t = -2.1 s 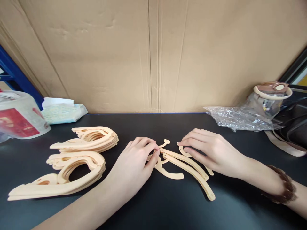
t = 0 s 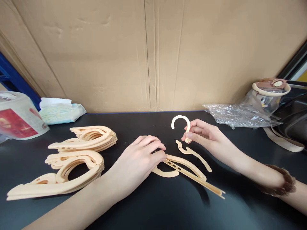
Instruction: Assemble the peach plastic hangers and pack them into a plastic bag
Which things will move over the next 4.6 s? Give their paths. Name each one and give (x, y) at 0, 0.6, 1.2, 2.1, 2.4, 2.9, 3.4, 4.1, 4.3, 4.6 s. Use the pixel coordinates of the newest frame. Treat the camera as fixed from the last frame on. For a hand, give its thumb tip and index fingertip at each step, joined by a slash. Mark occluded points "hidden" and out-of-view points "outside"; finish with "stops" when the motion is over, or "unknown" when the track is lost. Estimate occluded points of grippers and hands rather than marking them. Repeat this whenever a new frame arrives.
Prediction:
peach plastic hanger hook: (186, 121) (192, 114) (198, 107) (191, 113) (195, 121) (191, 126) (184, 136) (189, 144) (192, 143) (207, 148)
peach plastic hanger arm: (193, 177) (178, 144) (174, 140) (154, 140) (150, 152) (146, 158) (149, 166) (147, 169) (147, 169) (147, 165)
left hand: (162, 156)/(165, 160) (157, 139)/(157, 149) (149, 136)/(150, 144) (179, 157)/(177, 147) (169, 159)/(169, 158) (156, 165)/(166, 168) (158, 171)/(167, 176) (159, 172)/(165, 174) (156, 171)/(165, 171) (151, 169)/(167, 166)
right hand: (185, 133)/(188, 133) (192, 126)/(192, 126) (196, 120)/(195, 123) (185, 140)/(186, 139) (185, 149)/(185, 149) (186, 159)/(187, 155) (186, 174)/(188, 168) (180, 176)/(187, 172) (180, 171)/(185, 169) (182, 168)/(184, 166)

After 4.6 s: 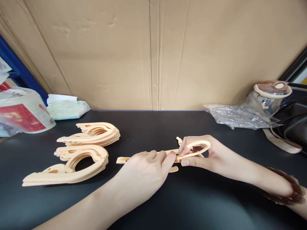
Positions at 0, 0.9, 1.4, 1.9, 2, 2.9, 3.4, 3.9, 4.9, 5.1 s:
peach plastic hanger hook: (205, 145) (210, 134) (193, 141) (193, 149) (196, 149) (193, 152) (162, 111) (152, 117) (154, 123) (157, 124)
peach plastic hanger arm: (148, 160) (145, 161) (150, 169) (147, 167) (146, 166) (146, 169) (150, 161) (143, 163) (143, 171) (145, 171)
peach plastic hanger arm: (171, 151) (171, 151) (171, 151) (171, 151) (171, 151) (171, 151) (171, 151) (179, 140) (212, 134) (206, 138)
left hand: (152, 164)/(167, 162) (169, 157)/(163, 168) (178, 178)/(166, 184) (173, 173)/(163, 177) (171, 169)/(163, 174) (173, 171)/(164, 176) (164, 140)/(172, 135) (156, 132)/(163, 130) (157, 137)/(165, 134) (159, 138)/(168, 136)
right hand: (181, 163)/(183, 162) (183, 157)/(183, 159) (182, 166)/(186, 169) (178, 167)/(183, 172) (178, 165)/(182, 170) (179, 169)/(181, 173) (180, 151)/(176, 148) (184, 140)/(183, 150) (200, 137)/(195, 136) (197, 144)/(208, 150)

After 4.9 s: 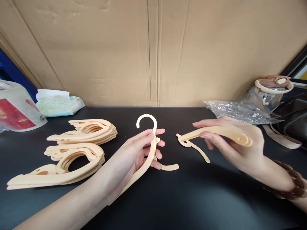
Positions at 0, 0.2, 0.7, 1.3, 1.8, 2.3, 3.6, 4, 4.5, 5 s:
peach plastic hanger hook: (153, 119) (157, 121) (158, 121) (167, 124) (171, 126) (177, 131) (173, 131) (172, 130) (165, 128) (172, 109)
peach plastic hanger arm: (142, 170) (144, 170) (145, 172) (148, 178) (149, 179) (148, 184) (149, 182) (150, 181) (152, 172) (163, 156)
peach plastic hanger arm: (218, 130) (212, 134) (196, 150) (194, 146) (196, 142) (196, 147) (194, 148) (194, 148) (193, 148) (199, 139)
left hand: (156, 134)/(165, 131) (158, 135)/(168, 133) (162, 136)/(173, 139) (172, 142)/(179, 145) (176, 148)/(184, 147) (179, 152)/(184, 157) (178, 148)/(179, 153) (179, 148)/(175, 159) (169, 144)/(166, 151) (168, 142)/(173, 143)
right hand: (203, 133)/(197, 132) (201, 141)/(211, 147) (187, 154)/(190, 151) (187, 150)/(183, 153) (190, 151)/(186, 158) (193, 155)/(188, 164) (189, 161)/(186, 161) (188, 160)/(186, 162) (182, 157)/(180, 161) (190, 140)/(186, 138)

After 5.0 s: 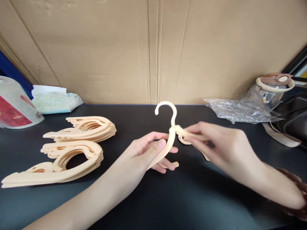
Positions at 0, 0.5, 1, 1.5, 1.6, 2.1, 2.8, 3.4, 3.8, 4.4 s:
peach plastic hanger hook: (172, 107) (200, 106) (221, 103) (222, 102) (222, 103) (223, 103) (222, 102) (222, 99) (222, 97) (213, 106)
peach plastic hanger arm: (162, 154) (173, 138) (188, 133) (188, 134) (189, 134) (189, 134) (189, 135) (189, 138) (188, 146) (185, 152)
peach plastic hanger arm: (199, 137) (228, 140) (252, 147) (252, 148) (252, 148) (254, 147) (253, 146) (250, 143) (249, 144) (246, 145)
small curved peach hanger clip: (168, 165) (168, 165) (168, 165) (149, 170) (151, 152) (149, 162) (148, 164) (156, 143) (157, 155) (160, 159)
left hand: (168, 140)/(173, 141) (161, 143)/(169, 143) (152, 145)/(150, 144) (160, 150)/(152, 155) (158, 148)/(154, 149) (162, 138)/(149, 147) (166, 138)/(159, 149) (164, 142)/(152, 157) (172, 155)/(154, 163) (172, 160)/(156, 171)
right hand: (190, 138)/(186, 136) (187, 137)/(180, 126) (187, 136)/(178, 129) (185, 138)/(178, 130) (184, 139)/(179, 130) (184, 140)/(180, 132) (184, 140)/(180, 132) (185, 143)/(178, 135) (186, 150)/(179, 140) (185, 156)/(177, 146)

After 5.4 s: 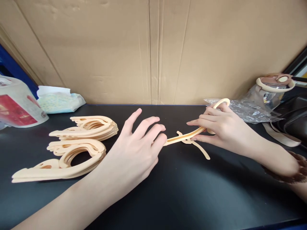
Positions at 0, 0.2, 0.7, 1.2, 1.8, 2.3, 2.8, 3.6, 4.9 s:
peach plastic hanger hook: (224, 101) (215, 107) (217, 108) (215, 111) (212, 115) (200, 128) (155, 117) (140, 122) (137, 126)
peach plastic hanger arm: (187, 136) (183, 141) (187, 140) (181, 136) (183, 163) (172, 179) (156, 179) (133, 191) (131, 191)
peach plastic hanger arm: hidden hidden (205, 135) (200, 134) (191, 131) (183, 128) (169, 131) (177, 145) (170, 139)
small curved peach hanger clip: (154, 123) (153, 118) (161, 127) (168, 137) (181, 185) (171, 200) (149, 193) (115, 200) (113, 200)
small curved peach hanger clip: (195, 144) (195, 144) (195, 144) (195, 144) (195, 144) (195, 144) (195, 144) (182, 139) (196, 122)
left hand: (155, 143)/(160, 142) (156, 140)/(162, 140) (165, 155)/(175, 149) (147, 144)/(166, 139) (184, 168)/(173, 150) (184, 168)/(171, 166) (166, 154)/(169, 141) (170, 139)/(151, 151) (171, 143)/(169, 137)
right hand: (192, 137)/(190, 126) (188, 143)/(187, 136) (187, 142)/(188, 104) (193, 132)/(179, 115) (191, 140)/(174, 130) (181, 154)/(160, 146) (190, 156)/(173, 154) (188, 138)/(182, 138) (194, 123)/(192, 126)

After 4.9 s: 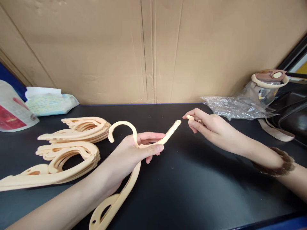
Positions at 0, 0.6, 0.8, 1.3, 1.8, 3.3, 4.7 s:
peach plastic hanger hook: (130, 127) (137, 127) (138, 128) (136, 128) (134, 127) (134, 147) (146, 133)
peach plastic hanger arm: (125, 194) (121, 198) (120, 199) (112, 205) (115, 202) hidden (130, 195)
peach plastic hanger arm: (165, 139) (168, 142) (169, 143) (167, 147) (169, 143) (172, 151) (174, 147)
small curved peach hanger clip: (105, 205) (98, 213) (96, 214) (90, 221) (93, 220) hidden (106, 208)
small curved peach hanger clip: (192, 120) (187, 122) (187, 125) (185, 133) (187, 127) (189, 144) (166, 131)
left hand: (166, 143)/(165, 137) (168, 148)/(171, 139) (170, 149)/(175, 141) (169, 150)/(172, 146) (170, 147)/(174, 141) (166, 159)/(173, 162) (174, 150)/(174, 148)
right hand: (189, 121)/(188, 125) (187, 123)/(194, 133) (184, 129)/(192, 136) (182, 137)/(191, 139) (182, 136)/(192, 133) (183, 149)/(197, 146) (180, 133)/(176, 126)

